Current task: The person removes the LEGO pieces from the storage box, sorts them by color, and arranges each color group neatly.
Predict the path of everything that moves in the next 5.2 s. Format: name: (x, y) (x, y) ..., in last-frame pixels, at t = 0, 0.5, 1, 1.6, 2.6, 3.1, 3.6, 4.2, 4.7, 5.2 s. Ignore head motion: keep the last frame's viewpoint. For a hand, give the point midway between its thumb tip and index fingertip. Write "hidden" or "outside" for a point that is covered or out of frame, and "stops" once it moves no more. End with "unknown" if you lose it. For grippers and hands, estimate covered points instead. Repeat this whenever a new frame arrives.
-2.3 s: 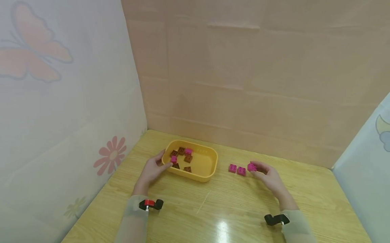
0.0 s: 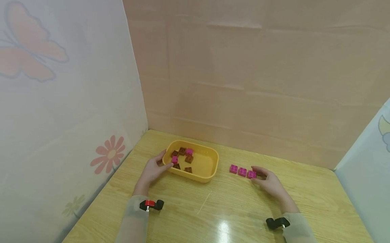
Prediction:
right hand: (255, 175) (259, 170) (256, 162) (232, 158) (184, 155) (178, 160) stops

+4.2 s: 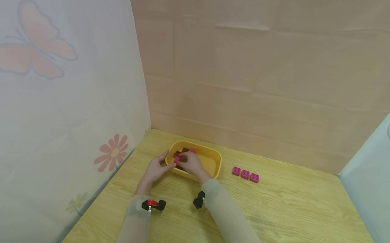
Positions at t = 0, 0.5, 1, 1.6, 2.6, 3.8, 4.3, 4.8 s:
pink LEGO brick: (177, 159) (177, 160) (177, 159) (178, 154) (197, 149) (256, 169) (266, 175) (266, 180)
right hand: (179, 161) (179, 161) (179, 161) (180, 157) (198, 149) (259, 170) (269, 176) (268, 181)

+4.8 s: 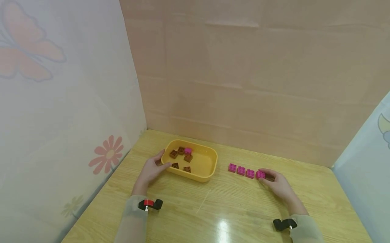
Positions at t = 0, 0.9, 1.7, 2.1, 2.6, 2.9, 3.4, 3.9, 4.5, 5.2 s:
right hand: (263, 176) (262, 177) (262, 177) (266, 173) (266, 162) (250, 156) (209, 150) (190, 152) stops

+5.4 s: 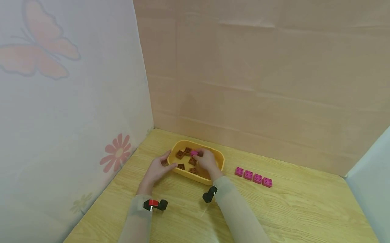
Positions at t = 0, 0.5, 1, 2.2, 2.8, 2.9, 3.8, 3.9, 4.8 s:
pink LEGO brick: (194, 153) (195, 150) (200, 148) (207, 152) (216, 157) (218, 159) (249, 171) (255, 173) (280, 184)
right hand: (197, 155) (197, 149) (202, 148) (209, 154) (219, 158) (221, 160) (254, 172) (261, 174) (285, 185)

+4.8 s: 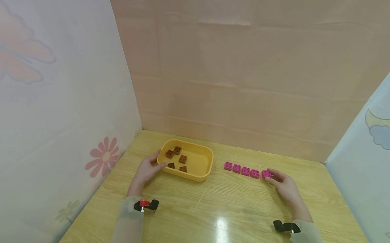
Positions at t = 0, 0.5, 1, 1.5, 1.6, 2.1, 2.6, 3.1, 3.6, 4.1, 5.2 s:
right hand: (271, 175) (269, 176) (270, 176) (273, 175) (274, 173) (254, 157) (201, 156) (187, 162) (186, 166) (186, 169) (188, 171)

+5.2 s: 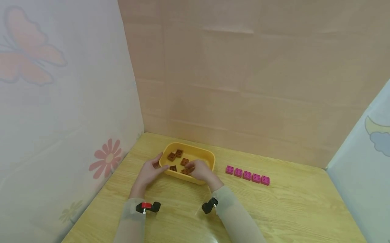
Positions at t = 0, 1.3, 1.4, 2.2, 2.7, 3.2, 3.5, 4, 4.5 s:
brown LEGO brick: (185, 171) (185, 170) (185, 168) (195, 160) (222, 165) (230, 178) stops
right hand: (190, 173) (188, 171) (188, 170) (200, 162) (227, 168) (236, 181) stops

